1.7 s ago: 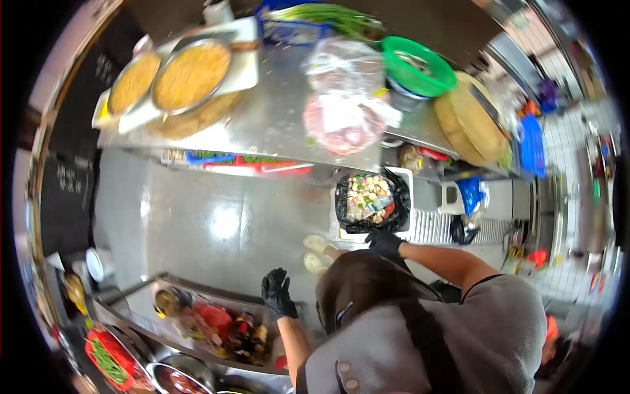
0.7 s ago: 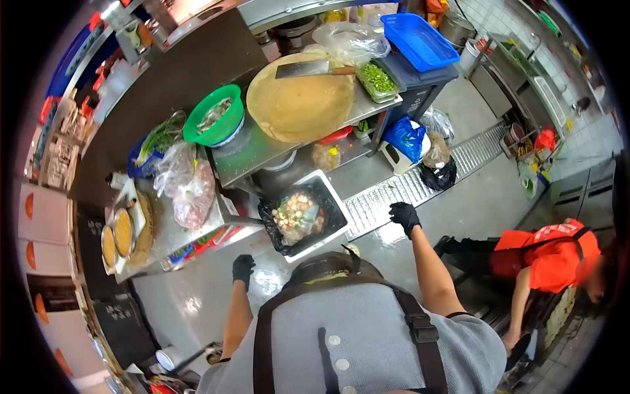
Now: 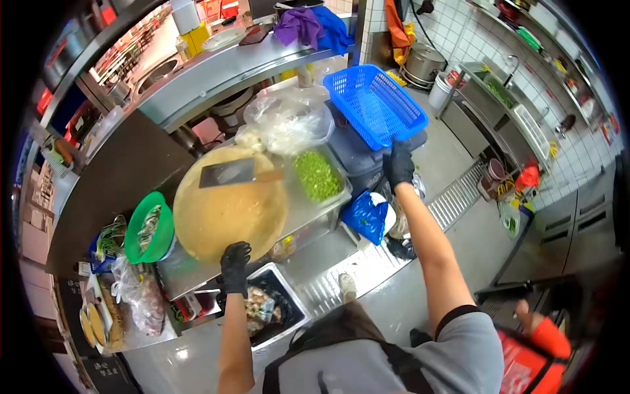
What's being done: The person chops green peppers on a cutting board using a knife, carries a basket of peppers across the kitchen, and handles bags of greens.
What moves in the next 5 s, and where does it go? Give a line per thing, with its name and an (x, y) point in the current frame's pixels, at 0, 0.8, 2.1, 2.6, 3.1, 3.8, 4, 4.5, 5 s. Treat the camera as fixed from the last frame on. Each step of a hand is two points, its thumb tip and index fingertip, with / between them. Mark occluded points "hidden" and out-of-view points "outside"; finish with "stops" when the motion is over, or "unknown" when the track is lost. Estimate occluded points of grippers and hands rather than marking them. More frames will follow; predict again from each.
blue plastic basket: (375, 104) (433, 129) (404, 133) (397, 124) (372, 111) (351, 115) stops
cleaver with wooden handle: (231, 173) (231, 173) (229, 176) (226, 167) (211, 153) (216, 175) (200, 191) (216, 344) (218, 348)
brown cleaning cloth: hidden (351, 109) (419, 169) (399, 139) (342, 101) (241, 117) (208, 218) (208, 166) (217, 172)
left hand: (243, 249)/(242, 246) (353, 117)/(350, 110) (262, 177)/(247, 188) (252, 172)/(246, 172) (243, 175)/(230, 170) (230, 214)/(219, 201) (224, 245)/(212, 235) (264, 371)/(243, 371) (263, 367)/(245, 368)
right hand: (390, 157)/(398, 145) (454, 153)/(453, 150) (423, 147)/(428, 149) (396, 119)/(395, 121) (331, 91)/(331, 87) (242, 121)/(234, 112) (220, 227)/(205, 230) (204, 167)/(199, 165) (213, 171)/(205, 162)

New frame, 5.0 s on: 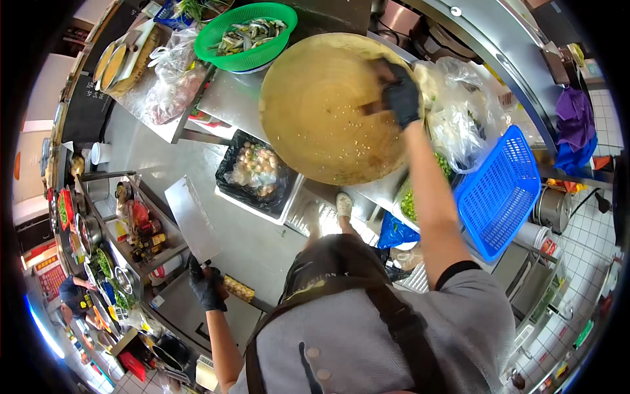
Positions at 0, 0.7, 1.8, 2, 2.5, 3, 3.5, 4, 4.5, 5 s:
cleaver with wooden handle: (193, 221) (191, 222) (177, 203) (181, 192) (180, 193) (271, 86) (319, 65) (254, 100) (281, 76) (319, 60)
brown cleaning cloth: (379, 87) (365, 93) (275, 128) (277, 127) (230, 185) (327, 167) (395, 120) (399, 128) stops
left hand: (212, 269)/(197, 253) (212, 271)/(196, 253) (196, 255)/(179, 235) (200, 246)/(183, 226) (200, 247)/(179, 228) (253, 150)/(252, 117) (281, 105)/(303, 79) (245, 156)/(241, 148) (253, 124)/(254, 115) (305, 95)/(303, 80)
right hand: (377, 80)/(381, 62) (375, 109)/(371, 91) (274, 140)/(271, 130) (292, 118)/(282, 115) (229, 180)/(225, 182) (333, 180)/(325, 169) (376, 156)/(393, 128) (439, 215)/(442, 198) (402, 157)/(404, 141) (453, 218)/(452, 212)

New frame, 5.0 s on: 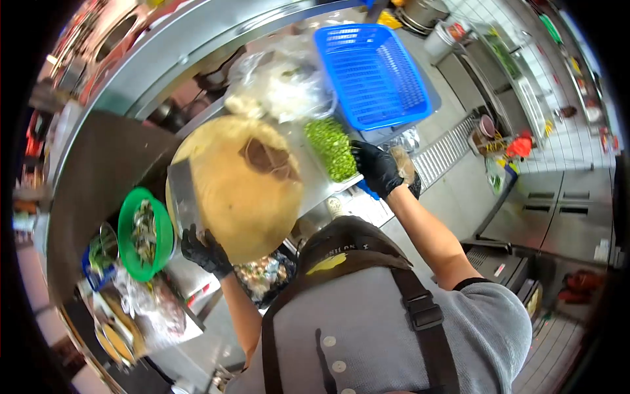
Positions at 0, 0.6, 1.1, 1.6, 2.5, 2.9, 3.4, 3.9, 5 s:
blue plastic basket: (372, 76) (398, 84) (415, 88) (376, 75) (374, 77) (374, 77) (374, 77) (373, 81) (364, 63)
cleaver with wooden handle: (184, 199) (190, 186) (190, 186) (190, 186) (190, 186) (190, 186) (190, 186) (190, 186) hidden
clear plastic bag of vegetables: (285, 84) (285, 84) (285, 73) (285, 77) (263, 93) (282, 77) (278, 83) (305, 73) hidden
left hand: (205, 230)/(193, 227) (332, 108)/(332, 97) (332, 81)/(331, 73) (297, 76)/(304, 65) (239, 114)/(207, 102) (284, 100)/(276, 85) (295, 78)/(290, 75) (304, 69)/(293, 57) (467, 95)/(464, 86)
right hand: (362, 147)/(356, 145) (432, 124)/(428, 123) (450, 132)/(448, 126) (408, 112)/(408, 106) (314, 121)/(306, 115) (294, 98)/(291, 85) (417, 129)/(435, 123) (399, 122)/(408, 122) (471, 235)/(470, 234)

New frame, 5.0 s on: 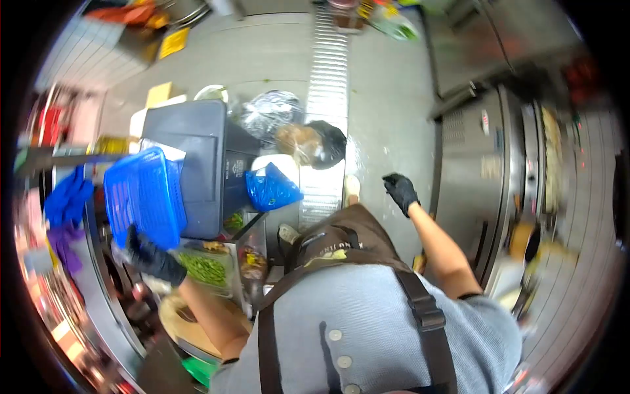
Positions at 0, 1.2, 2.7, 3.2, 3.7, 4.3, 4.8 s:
blue plastic basket: (144, 199) (142, 219) stops
left hand: (139, 235)/(132, 228) (322, 115)/(318, 121) (264, 49)/(266, 54) outside outside outside outside
right hand: (385, 182)/(386, 179) (455, 127)/(457, 129) (400, 0)/(401, 2) outside outside outside outside

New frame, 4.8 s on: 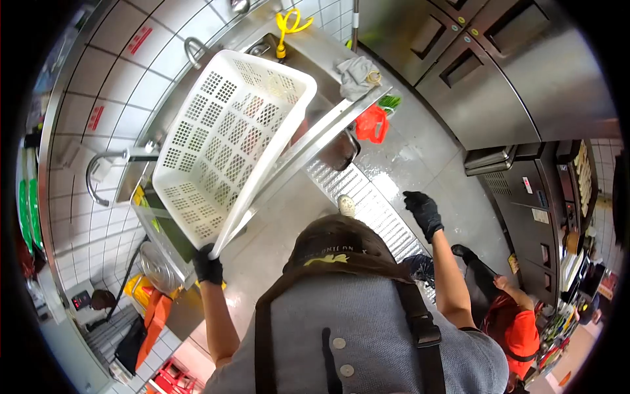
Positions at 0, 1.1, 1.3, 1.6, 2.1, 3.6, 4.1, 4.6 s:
white plastic basket: (231, 148) (373, 107) hidden hidden hidden hidden hidden hidden
left hand: (206, 248)/(208, 245) (408, 132)/(408, 126) (457, 165)/(457, 159) (477, 188)/(477, 186) (504, 211)/(502, 206) (461, 259)/(464, 258) (406, 318)/(408, 316) (309, 387)/(313, 385)
right hand: (406, 201)/(404, 195) (397, 318)/(396, 317) (388, 331)/(384, 330) (392, 349)/(394, 354) outside outside (263, 377)/(262, 377) (207, 281)/(206, 276)

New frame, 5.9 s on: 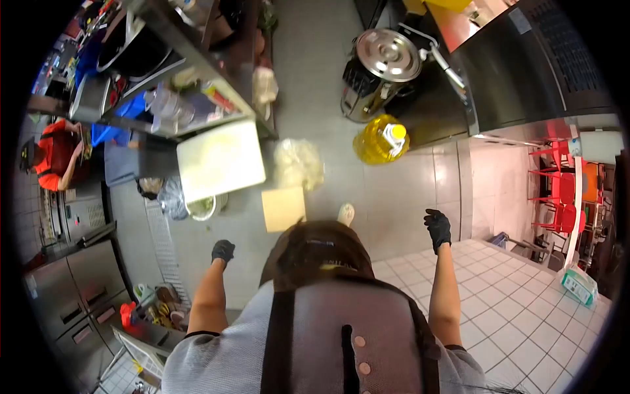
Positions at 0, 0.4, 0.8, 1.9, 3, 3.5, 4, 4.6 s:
plastic bag of greens: (268, 20) (268, 20) (268, 20) (268, 20) (264, 12) outside outside outside
left hand: (231, 249)/(230, 248) (219, 83)/(194, 82) (218, 69)/(205, 69) outside outside/(255, 2) outside outside outside
right hand: (430, 219)/(429, 213) (487, 215)/(486, 211) (428, 150)/(424, 145) outside outside/(338, 1) outside outside outside

